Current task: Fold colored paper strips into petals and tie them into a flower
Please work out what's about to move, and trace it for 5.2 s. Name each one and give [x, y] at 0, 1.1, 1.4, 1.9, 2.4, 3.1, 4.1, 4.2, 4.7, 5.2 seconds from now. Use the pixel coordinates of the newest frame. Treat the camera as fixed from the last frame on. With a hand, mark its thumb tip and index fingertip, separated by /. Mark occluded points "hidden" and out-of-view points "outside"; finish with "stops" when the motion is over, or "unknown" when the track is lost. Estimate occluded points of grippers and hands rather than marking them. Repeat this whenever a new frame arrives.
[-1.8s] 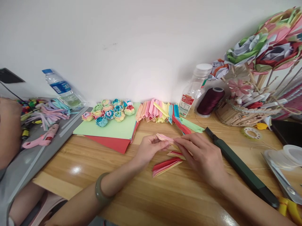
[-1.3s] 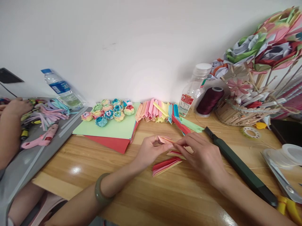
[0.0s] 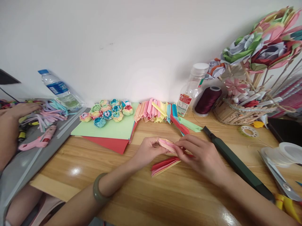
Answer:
pink and yellow folded paper petal bunch: [168, 146] [170, 146] [167, 143] [166, 142] [165, 140] [165, 137] [167, 138] [167, 138] [171, 145] [170, 147]
red folded paper strip: [180, 125] [180, 125] [180, 126] [182, 120] [165, 135] [168, 134] [167, 135] [167, 136] [171, 145] hidden
left hand: [170, 149]/[174, 146] [171, 145]/[171, 146] [165, 138]/[166, 141] [162, 136]/[164, 140] [164, 136]/[164, 137] [161, 137]/[159, 127] [162, 137]/[160, 137] [162, 137]/[160, 137] [169, 144]/[165, 144] [169, 144]/[172, 140]
right hand: [177, 147]/[175, 148] [175, 144]/[175, 148] [186, 131]/[188, 129] [186, 128]/[189, 133] [173, 147]/[169, 144] [173, 145]/[170, 142] [179, 138]/[170, 138] [180, 138]/[171, 138] [176, 146]/[172, 146] [176, 147]/[167, 144]

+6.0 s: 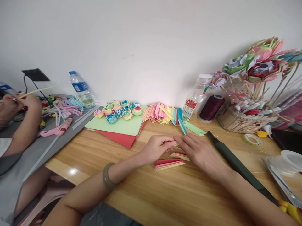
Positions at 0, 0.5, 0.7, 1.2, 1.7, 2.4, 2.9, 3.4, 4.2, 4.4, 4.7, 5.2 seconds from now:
pink and yellow folded paper petal bunch: [174, 144] [176, 140] [176, 140] [174, 140] [175, 141] [181, 132] stops
red paper sheet: [119, 139] [119, 139] [119, 139] [119, 139] [119, 139] [119, 139] [126, 136] [121, 132] [120, 143] stops
left hand: [174, 142]/[178, 148] [173, 139]/[169, 138] [172, 138]/[168, 138] [175, 141]/[176, 139] [175, 140]/[176, 139] [119, 138]/[136, 128] [120, 136]/[125, 129] [119, 131]/[123, 128] [124, 133]/[127, 128] [123, 129]/[126, 127] [124, 129]/[124, 130] [125, 129]/[123, 128]
right hand: [179, 150]/[174, 140] [179, 146]/[174, 140] [181, 142]/[174, 141] [179, 143]/[179, 153] [179, 143]/[183, 155] [184, 135]/[186, 146] [184, 136]/[184, 144] [183, 137]/[183, 145] stops

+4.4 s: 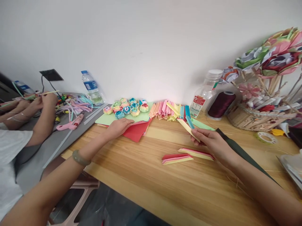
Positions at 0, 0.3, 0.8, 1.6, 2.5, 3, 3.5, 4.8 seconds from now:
pink and yellow folded paper petal bunch: [187, 128] [187, 128] [187, 130] [187, 131] [127, 130] [132, 128] [135, 122] [197, 134]
red paper sheet: [133, 133] [133, 133] [133, 133] [133, 133] [119, 123] [122, 125] [122, 126] [130, 130]
paper stack with light green top sheet: [125, 117] [125, 118] [125, 117] [126, 115] [126, 110] [127, 112] [124, 113] [127, 120]
left hand: [132, 124]/[134, 123] [132, 125]/[132, 126] [133, 125]/[131, 124] [128, 125]/[132, 119] [119, 113]/[128, 110] [118, 113]/[128, 111] [122, 116]/[129, 115] [193, 132]/[199, 131]
right hand: [191, 130]/[192, 139] [190, 131]/[192, 140] [191, 131]/[192, 141] [190, 134]/[191, 142] [130, 133]/[129, 124] [135, 132]/[130, 125] [135, 126]/[134, 122] [205, 136]/[199, 138]

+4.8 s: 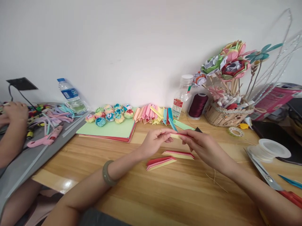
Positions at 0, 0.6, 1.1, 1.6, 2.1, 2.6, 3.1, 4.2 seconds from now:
pink and yellow folded paper petal bunch: [176, 136] [179, 137] [176, 139] [177, 141] [175, 143] [176, 141] [178, 142] [174, 150]
left hand: [171, 134]/[177, 133] [175, 141]/[180, 133] [170, 137]/[176, 135] [173, 140]/[174, 138] [174, 142]/[174, 141] [172, 153]/[168, 149] [172, 153]/[172, 155] [173, 151]/[173, 143]
right hand: [182, 137]/[178, 140] [197, 134]/[185, 122] [185, 143]/[176, 134] [180, 140]/[174, 140] [180, 143]/[175, 141] [185, 141]/[180, 141] [186, 142]/[181, 143] [178, 150]/[176, 153]

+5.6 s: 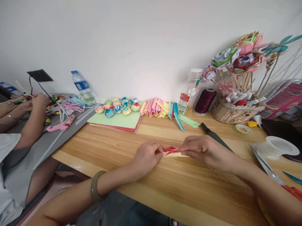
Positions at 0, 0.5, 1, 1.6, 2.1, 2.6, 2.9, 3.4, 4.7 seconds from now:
pink and yellow folded paper petal bunch: [174, 153] [168, 152] [170, 151] [169, 147] [169, 145] [175, 130] [189, 131] [183, 129] [185, 139]
layered red, pink and yellow paper petal: [172, 154] [165, 154] hidden hidden hidden hidden hidden hidden hidden
left hand: [162, 153]/[163, 155] [166, 150]/[167, 151] [169, 153]/[171, 155] [170, 148]/[170, 146] [166, 148]/[169, 143] [174, 129]/[169, 119] [196, 122]/[201, 126] [190, 117]/[189, 123] [196, 136]/[195, 134]
right hand: [183, 151]/[177, 155] [175, 152]/[175, 155] [174, 152]/[169, 148] [177, 151]/[171, 148] [177, 150]/[171, 146] [183, 137]/[178, 140] [187, 131]/[179, 136] [182, 147]/[192, 112] [185, 149]/[181, 119]

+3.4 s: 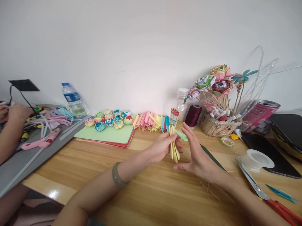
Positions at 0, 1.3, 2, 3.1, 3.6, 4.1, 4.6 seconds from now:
pink and yellow folded paper petal bunch: [174, 144] [176, 154] [175, 157] [177, 152] [178, 143] [177, 142] [175, 147]
left hand: [180, 133]/[179, 138] [186, 152]/[185, 149] [182, 155]/[187, 150] [189, 148]/[183, 150] [184, 148]/[183, 146] [183, 147]/[180, 141] [186, 151]/[183, 150]
right hand: [173, 164]/[181, 128] [177, 165]/[172, 134] [176, 166]/[170, 136] [182, 142]/[177, 132] [187, 142]/[180, 134] [192, 142]/[188, 126] [180, 154]/[173, 135]

